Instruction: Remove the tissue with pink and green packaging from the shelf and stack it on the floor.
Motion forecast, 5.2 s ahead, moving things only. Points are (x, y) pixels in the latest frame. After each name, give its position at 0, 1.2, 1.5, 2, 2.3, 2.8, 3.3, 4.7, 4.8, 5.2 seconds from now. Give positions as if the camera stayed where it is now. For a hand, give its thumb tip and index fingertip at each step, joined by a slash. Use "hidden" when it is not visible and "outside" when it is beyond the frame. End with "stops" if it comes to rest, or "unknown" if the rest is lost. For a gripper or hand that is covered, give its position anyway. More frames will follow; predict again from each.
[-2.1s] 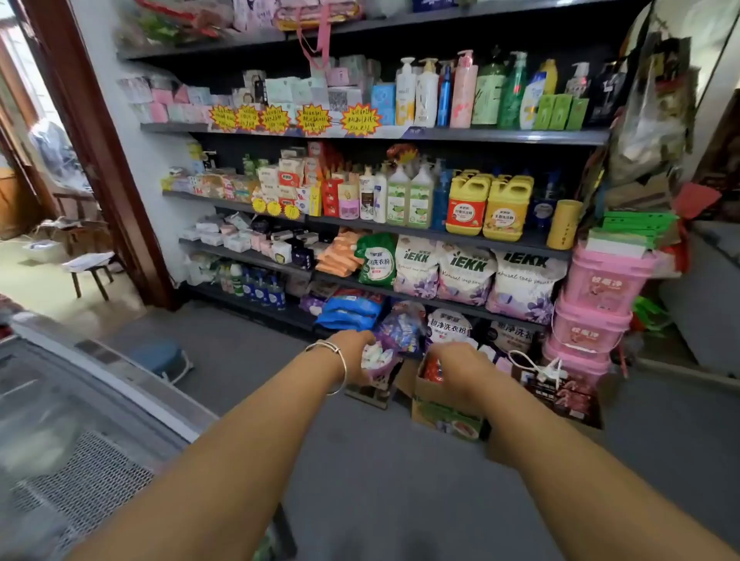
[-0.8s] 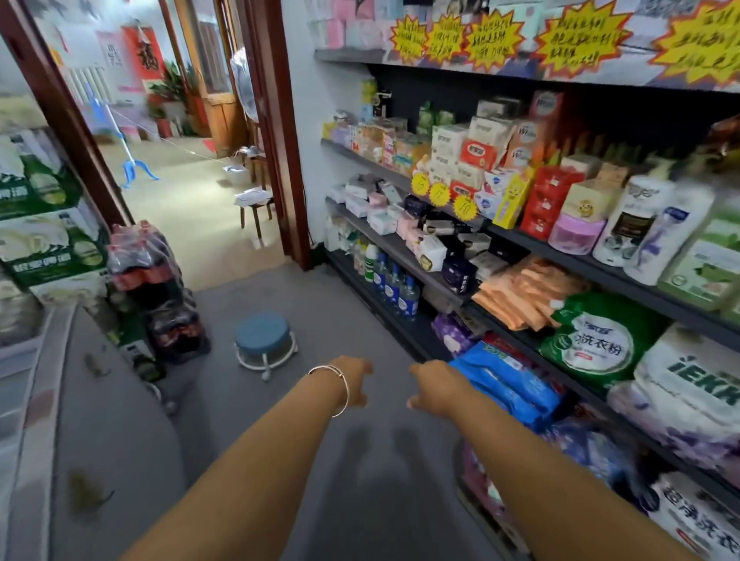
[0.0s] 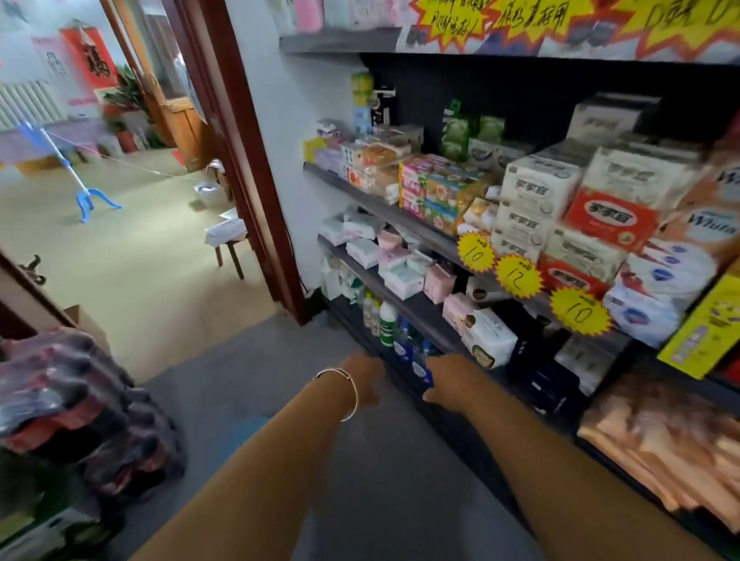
pink and green tissue pack: (363, 251) (363, 251) (363, 251) (363, 251) (363, 251) (359, 256) (354, 257) (327, 258) (320, 267) (323, 306)
pink and green tissue pack: hidden hidden (357, 228) (357, 228) (357, 228) (357, 228) (357, 228) (328, 232) (317, 242) (305, 288)
left hand: (380, 395)/(382, 360) (370, 265)/(382, 259) (355, 260)/(370, 256) (355, 256)/(367, 251) (357, 254)/(368, 246) (355, 255)/(367, 242) (347, 253)/(353, 241) (327, 235)/(330, 221) (316, 244)/(318, 229) (300, 292)/(308, 280)
right hand: (424, 392)/(433, 379) (395, 274)/(406, 269) (377, 270)/(387, 269) (368, 253)/(377, 250) (369, 249)/(378, 242) (353, 260)/(369, 249) (349, 251)/(366, 246) (335, 262)/(337, 251) (327, 269)/(331, 259) (327, 305)/(333, 296)

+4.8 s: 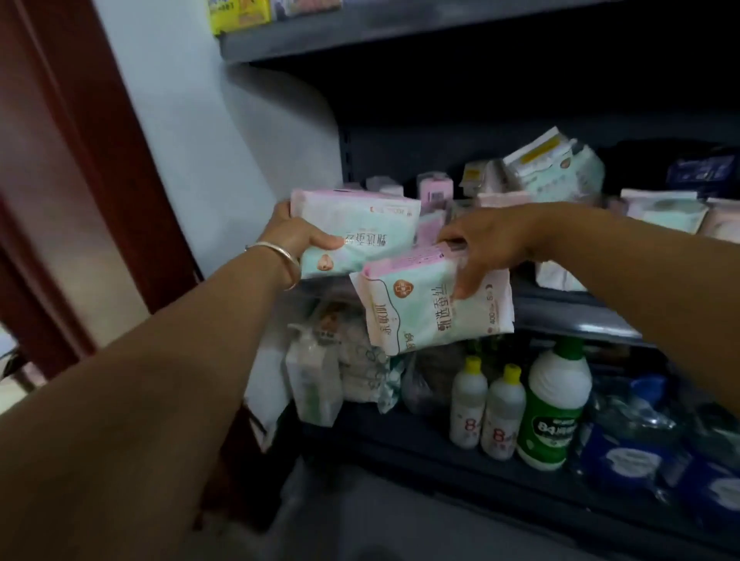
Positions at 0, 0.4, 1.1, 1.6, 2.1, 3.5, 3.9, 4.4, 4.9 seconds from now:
pink and green tissue pack: (437, 300) (425, 442) (332, 456) (329, 460) (347, 484) stops
pink and green tissue pack: (356, 232) (319, 409) (329, 509) (320, 503) (305, 499) stops
pink and green tissue pack: (328, 238) (328, 238) (328, 238) (328, 238) (328, 238) (340, 244) (353, 245) (363, 219) (344, 300)
pink and green tissue pack: hidden (409, 229) (409, 229) (409, 229) (409, 229) (393, 217) (406, 184) (387, 154) (329, 217)
left hand: (340, 250)/(320, 210) (302, 432)/(298, 386) (292, 523)/(302, 483) (300, 499)/(297, 468) (312, 415)/(318, 386) (348, 219)/(322, 215) (363, 217)/(336, 218) (359, 214)/(355, 212) (308, 322)/(330, 273)
right hand: (457, 300)/(440, 266) (436, 434)/(417, 396) (352, 457)/(353, 436) (349, 475)/(340, 450) (347, 395)/(337, 375) (386, 203)/(406, 211) (393, 202)/(423, 196) (401, 191)/(421, 158) (361, 240)/(364, 200)

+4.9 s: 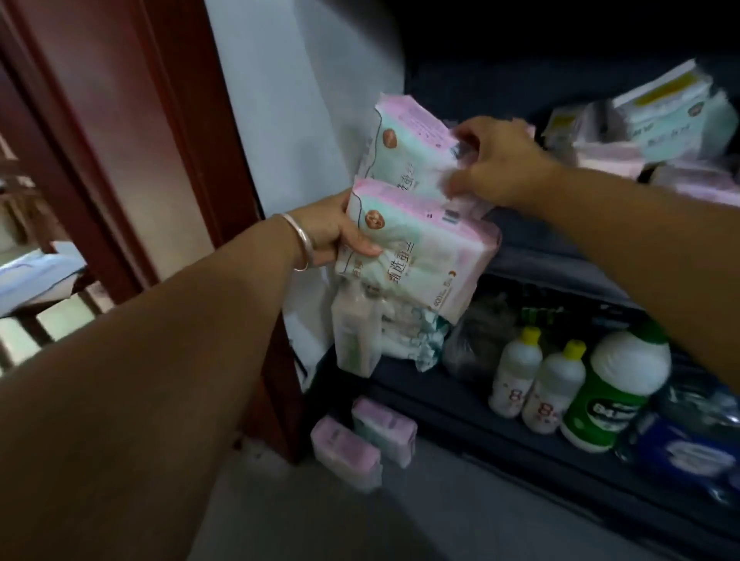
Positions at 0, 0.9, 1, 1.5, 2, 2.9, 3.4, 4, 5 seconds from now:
pink and green tissue pack: (416, 250) (343, 474) (345, 475) (340, 479) hidden hidden hidden hidden hidden
pink and green tissue pack: (414, 150) (341, 403) (340, 405) (346, 405) (412, 440) stops
pink and green tissue pack: (404, 143) (404, 143) (404, 143) (404, 143) (404, 143) (411, 161) (413, 164) (434, 162) (319, 504)
pink and green tissue pack: (448, 134) (448, 134) (448, 134) (448, 134) (448, 134) (444, 143) (447, 142) (477, 130) (340, 432)
left hand: (374, 269)/(399, 219) (309, 483)/(318, 450) (312, 480)/(319, 442) (310, 451)/(323, 415) (364, 296)/(365, 274) (397, 144)/(430, 111) (405, 156)/(426, 137) (414, 173)/(439, 127) (316, 493)/(338, 452)
right hand: (442, 184)/(448, 138) (358, 416)/(361, 387) (357, 421)/(359, 387) (364, 421)/(367, 382) (403, 290)/(396, 264) (446, 156)/(441, 110) (449, 146)/(456, 127) (505, 130)/(497, 124) (366, 433)/(366, 431)

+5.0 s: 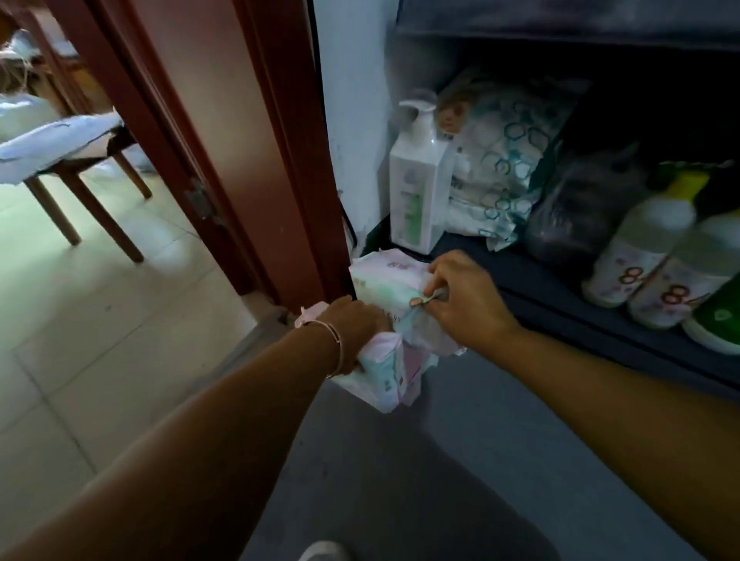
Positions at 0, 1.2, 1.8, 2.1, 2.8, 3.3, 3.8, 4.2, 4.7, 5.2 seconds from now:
pink and green tissue pack: (399, 294) (412, 323) stops
pink and green tissue pack: outside outside outside outside outside outside (631, 337) (538, 372) (539, 371) (558, 370)
pink and green tissue pack: hidden outside outside outside outside hidden outside (638, 420) (606, 412) (615, 407)
left hand: (366, 362)/(391, 324) (525, 248)/(533, 213) outside outside outside unknown
right hand: (429, 303)/(429, 299) (618, 216)/(591, 190) outside outside outside unknown

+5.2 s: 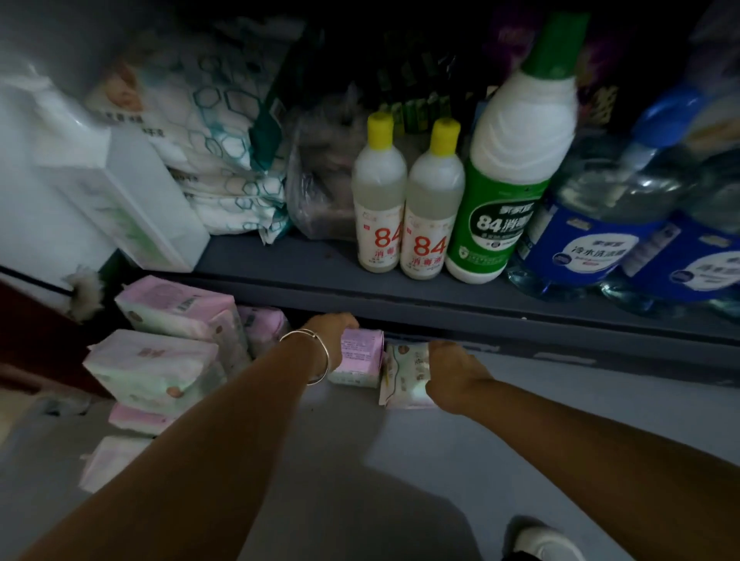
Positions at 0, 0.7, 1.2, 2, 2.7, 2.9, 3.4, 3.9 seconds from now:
pink and green tissue pack: (408, 374) (438, 406) stops
pink and green tissue pack with yellow label: outside outside outside outside outside hidden outside (308, 398)
pink and green tissue pack: outside outside outside outside outside hidden outside (437, 379)
left hand: (332, 350)/(357, 324) outside outside outside unknown
right hand: (436, 379)/(433, 350) outside outside outside outside unknown

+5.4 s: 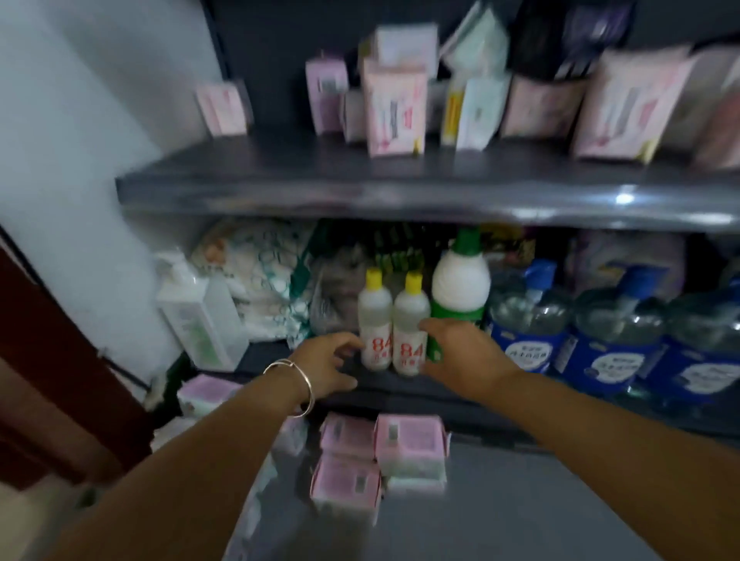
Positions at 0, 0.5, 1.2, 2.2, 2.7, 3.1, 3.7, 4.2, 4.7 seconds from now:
pink and green tissue pack with yellow label: (400, 49) (400, 49) (400, 49) (400, 64) (403, 47) (426, 4) (314, 314) (264, 412) (261, 441)
pink and green tissue pack with yellow label: (474, 110) (474, 110) (474, 110) (464, 129) (466, 121) (524, 61) (426, 338) (339, 414) (328, 425)
left hand: (351, 384)/(361, 348) (398, 159)/(393, 133) (438, 101)/(433, 73) (405, 101)/(420, 38) (393, 69)/(411, 29) (381, 82)/outside (288, 373)/(292, 297) (262, 452)/(247, 405) (250, 488)/(246, 438)
right hand: (420, 358)/(416, 324) (456, 150)/(464, 111) (441, 100)/(459, 68) (441, 107)/(459, 88) (447, 110)/(461, 86) (510, 70)/(554, 27) (432, 334)/(451, 277) (343, 419)/(358, 384) (338, 436)/(347, 399)

